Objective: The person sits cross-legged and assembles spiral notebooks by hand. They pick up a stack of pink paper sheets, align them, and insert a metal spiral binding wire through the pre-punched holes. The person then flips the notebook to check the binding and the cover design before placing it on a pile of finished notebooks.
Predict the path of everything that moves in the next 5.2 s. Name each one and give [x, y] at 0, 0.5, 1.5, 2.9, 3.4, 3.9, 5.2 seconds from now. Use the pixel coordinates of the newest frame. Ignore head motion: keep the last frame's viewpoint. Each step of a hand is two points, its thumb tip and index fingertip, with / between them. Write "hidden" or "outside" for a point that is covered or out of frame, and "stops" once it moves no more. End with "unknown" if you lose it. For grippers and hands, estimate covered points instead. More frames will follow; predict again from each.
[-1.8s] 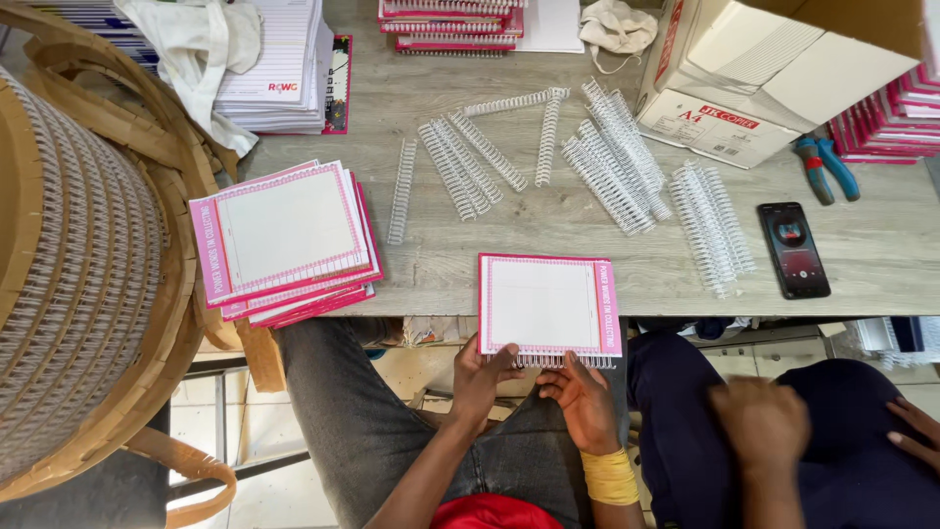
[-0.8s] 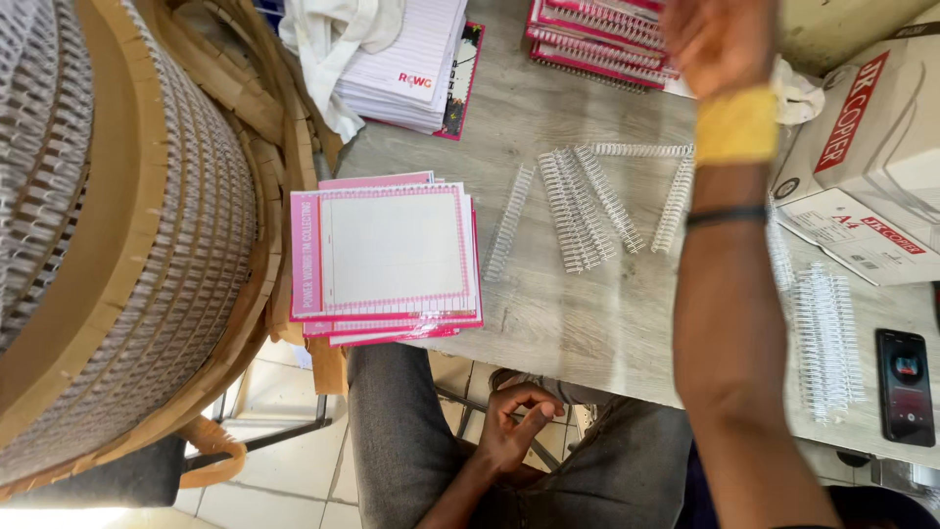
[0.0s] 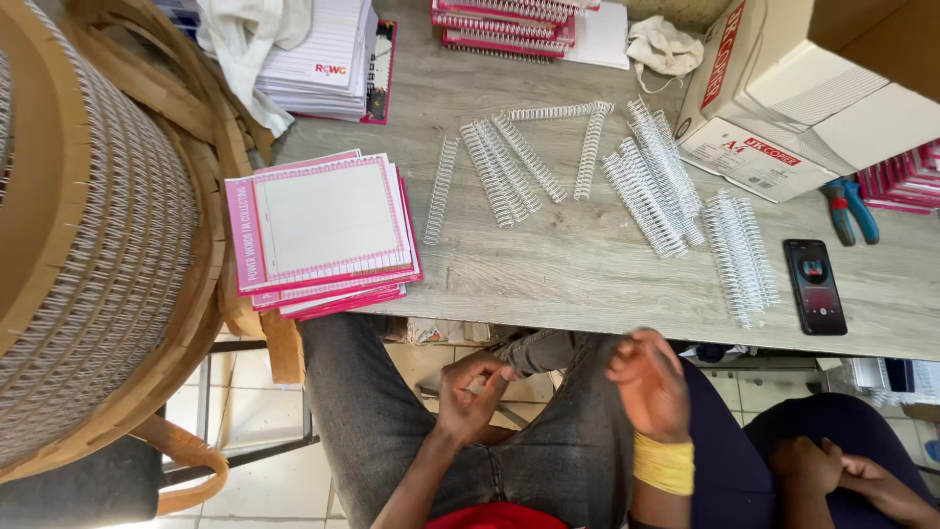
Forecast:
stack of pink-bordered punched pages: [317, 222] [317, 222] [319, 217] [326, 263] [318, 258] [309, 256] [544, 324]
pink front cover with 'Girl Power Era' and peach inside: hidden hidden hidden [383, 287] [376, 289] [373, 292] [330, 268]
left hand: [509, 376]/[514, 384] [259, 342]/[238, 339] [243, 274]/[259, 287] [310, 344]/[328, 363] [288, 334]/[287, 340] [285, 323]/[275, 305] [498, 312]/[503, 309]
right hand: [646, 355]/[634, 349] [459, 321]/[450, 276] [404, 319]/[414, 268] [421, 273]/[424, 238] [421, 275]/[422, 240] [429, 281]/[442, 237] [601, 329]/[580, 328]

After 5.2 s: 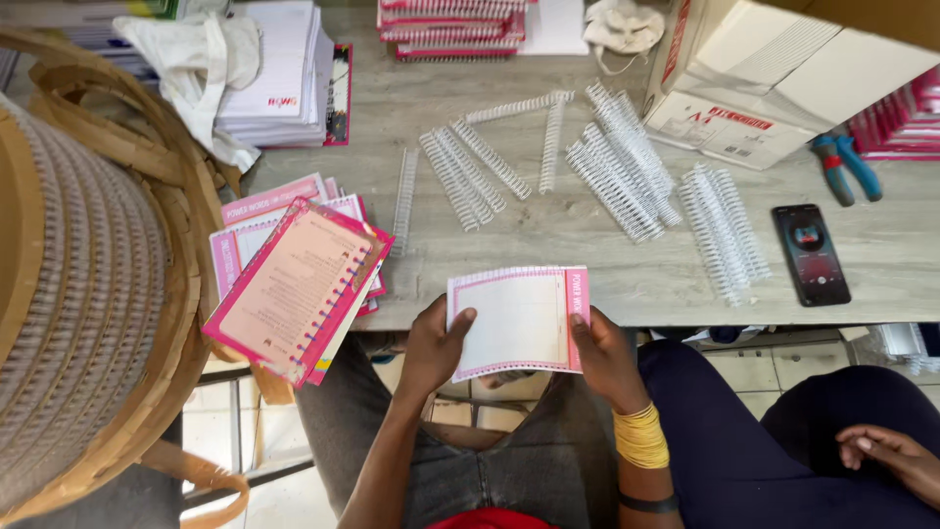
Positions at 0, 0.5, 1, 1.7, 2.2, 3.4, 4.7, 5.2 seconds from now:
stack of pink-bordered punched pages: [517, 320] [515, 289] [524, 271] [525, 279] [528, 275] [503, 306] stops
white spiral binding wire: [404, 201] [404, 201] [404, 201] [404, 201] [404, 201] [466, 206] [509, 364] [525, 362]
left hand: [468, 313]/[476, 309] [487, 304]/[461, 278] [488, 287]/[473, 274] [476, 297]/[477, 287] [475, 290]/[484, 292] [466, 354]/[477, 363] [464, 364]/[470, 354] [468, 363]/[472, 347]
right hand: [574, 320]/[556, 320] [575, 296]/[571, 270] [582, 288]/[573, 273] [574, 298]/[567, 285] [589, 282]/[578, 272] [454, 229]/[463, 244] [489, 366]/[522, 342] [484, 383]/[478, 391]

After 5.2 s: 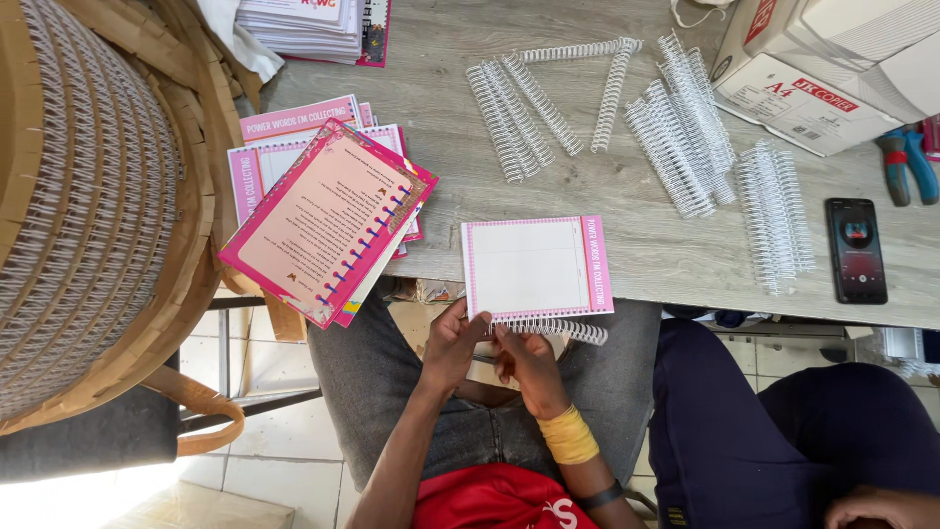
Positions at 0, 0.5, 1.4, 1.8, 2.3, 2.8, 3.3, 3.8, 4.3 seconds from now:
white spiral binding wire: [549, 328] [544, 323] [546, 310] [552, 311] [537, 316] [539, 315] [541, 318] [539, 316] [532, 318]
left hand: [491, 322]/[495, 307] [497, 328]/[496, 327] [497, 306]/[496, 317] [510, 320]/[507, 326] [491, 309]/[488, 321] [487, 326]/[490, 325] [498, 326]/[494, 328] [498, 327]/[491, 321] [494, 319]/[494, 330]
right hand: [502, 344]/[494, 351] [504, 324]/[506, 344] [530, 325]/[527, 329] [536, 316]/[531, 322] [590, 309]/[579, 318] [594, 291]/[583, 335] [565, 312]/[558, 342] [536, 313]/[527, 337] [574, 334]/[581, 323]

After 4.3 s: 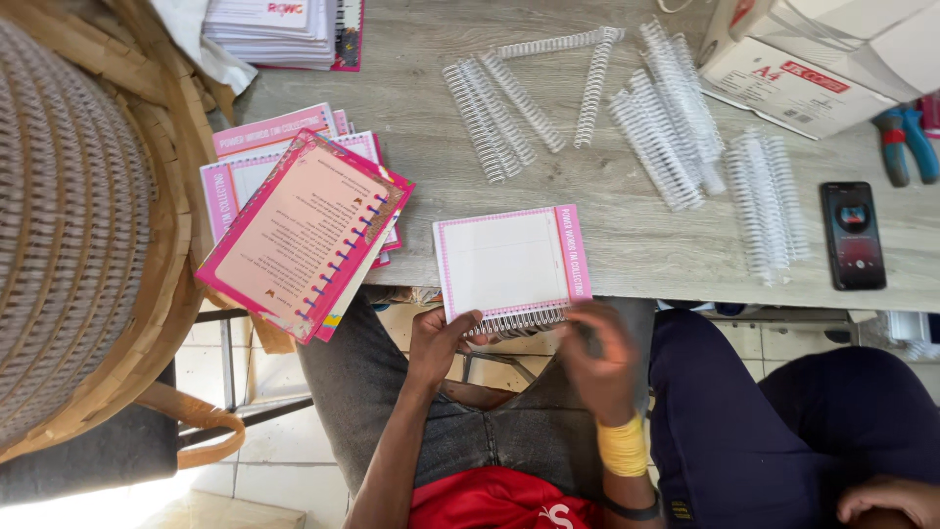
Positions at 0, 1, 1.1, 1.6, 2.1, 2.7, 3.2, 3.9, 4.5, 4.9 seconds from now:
stack of pink-bordered punched pages: [511, 264] [513, 324] [510, 324] [554, 255] [527, 269] [510, 268] stops
pink front cover with 'Girl Power Era' and peach inside: [304, 235] [304, 235] [304, 235] [304, 235] [308, 238] [475, 304] [423, 301] [451, 316] [442, 333] [552, 320]
pink back cover with black quote and butterfly inside: [339, 309] [339, 309] [339, 309] [339, 309] [340, 308] [471, 298] [554, 282] [589, 272] [551, 269] [520, 227]
white spiral binding wire: [521, 319] [584, 336] [582, 334] [548, 326] stops
left hand: [484, 321]/[484, 332] [478, 336]/[485, 332] [480, 335]/[486, 333] [449, 326]/[454, 326] [305, 330]/[315, 360] [396, 324]/[391, 318] [400, 321]/[403, 304] [417, 326]/[425, 305] [433, 351]/[455, 308] [592, 387]/[579, 333]
right hand: [565, 334]/[571, 323] [603, 303]/[583, 290] [595, 307]/[581, 290] [551, 328]/[546, 298] [533, 328]/[520, 294] [545, 349]/[538, 319] [598, 335]/[594, 301] [623, 334]/[634, 300] [572, 346]/[593, 312] [545, 368]/[553, 342]

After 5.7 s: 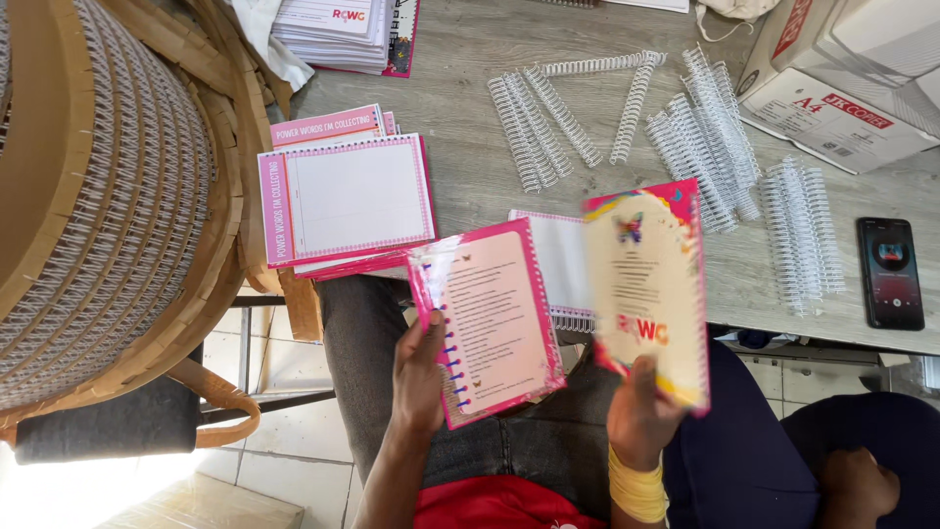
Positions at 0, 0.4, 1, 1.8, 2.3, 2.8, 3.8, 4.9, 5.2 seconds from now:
stack of pink-bordered punched pages: [570, 264] [570, 264] [570, 264] [570, 264] [570, 264] [570, 264] [570, 264] [583, 272] [531, 294]
pink front cover with 'Girl Power Era' and peach inside: [486, 323] [458, 347] [450, 289] [495, 308] [492, 315] [478, 316] [609, 255] [706, 308] [724, 316]
pink back cover with black quote and butterfly inside: [646, 294] [515, 313] [610, 295] [602, 303] [491, 460] [564, 328] [606, 271] [709, 314] [726, 322]
white spiral binding wire: [571, 320] [571, 320] [571, 320] [571, 320] [571, 320] [571, 320] [571, 320] [566, 330] [564, 342]
left hand: [440, 325]/[461, 311] [459, 326]/[474, 312] [424, 321]/[426, 300] [470, 362]/[467, 314] [485, 346]/[492, 322] [485, 336]/[484, 338] [560, 284]/[554, 272] [526, 328]/[535, 340] [503, 368]/[519, 370]
right hand: [640, 363]/[650, 339] [514, 434]/[519, 365] [632, 355]/[625, 325] [619, 361]/[620, 323] [575, 422]/[565, 434] [605, 358]/[599, 352] [612, 307]/[617, 278] [701, 374]/[720, 331] [714, 380]/[734, 338]

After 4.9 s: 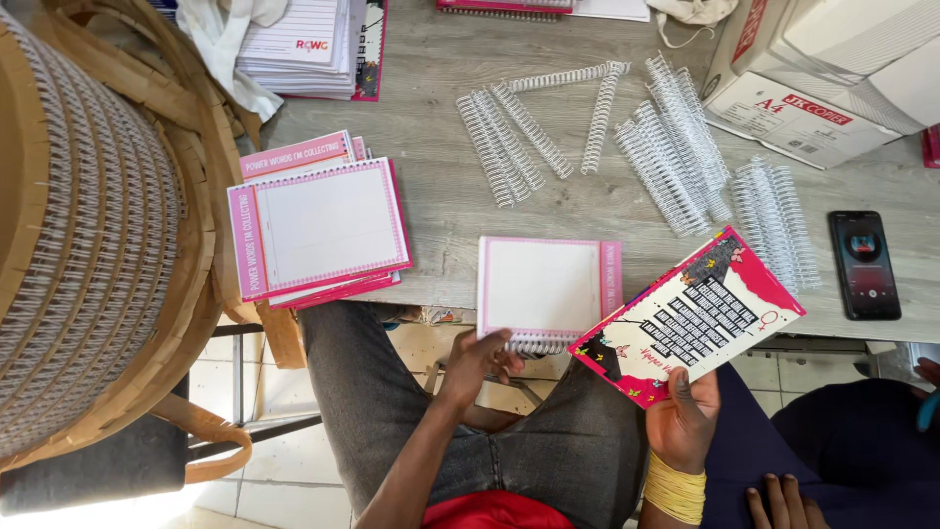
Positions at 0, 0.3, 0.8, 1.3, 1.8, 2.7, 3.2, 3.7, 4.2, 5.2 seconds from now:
stack of pink-bordered punched pages: [548, 289] [501, 313] [521, 285] [513, 283] [504, 280] [594, 326] [573, 313] [574, 315] [563, 204] hidden
pink front cover with 'Girl Power Era' and peach inside: [684, 312] [702, 318] [668, 330] [640, 316] [619, 320] [539, 300] [558, 317] [558, 316] [572, 207] hidden
pink back cover with black quote and butterfly inside: [687, 317] [705, 324] [669, 332] [640, 316] [619, 320] [533, 294] [558, 314] [559, 313] [572, 207] hidden
white spiral binding wire: [540, 345] [541, 356] [577, 300] [572, 297] [564, 299] [617, 371] [589, 371] [587, 373] [569, 279] hidden
left hand: [509, 341]/[519, 352] [488, 382]/[506, 382] [560, 358]/[570, 368] [557, 359]/[563, 372] [552, 360]/[550, 348] [573, 407]/[547, 386] [530, 377]/[520, 354] [528, 376]/[520, 348] [504, 368]/[517, 358] [507, 360]/[513, 360]
right hand: [682, 379]/[700, 334] [695, 383]/[714, 340] [679, 387]/[688, 352] [664, 358]/[664, 333] [650, 357]/[643, 333] [599, 382]/[602, 366] [557, 375]/[548, 386] [600, 372]/[594, 374] [616, 269]/[614, 272] [411, 264]/[369, 246]

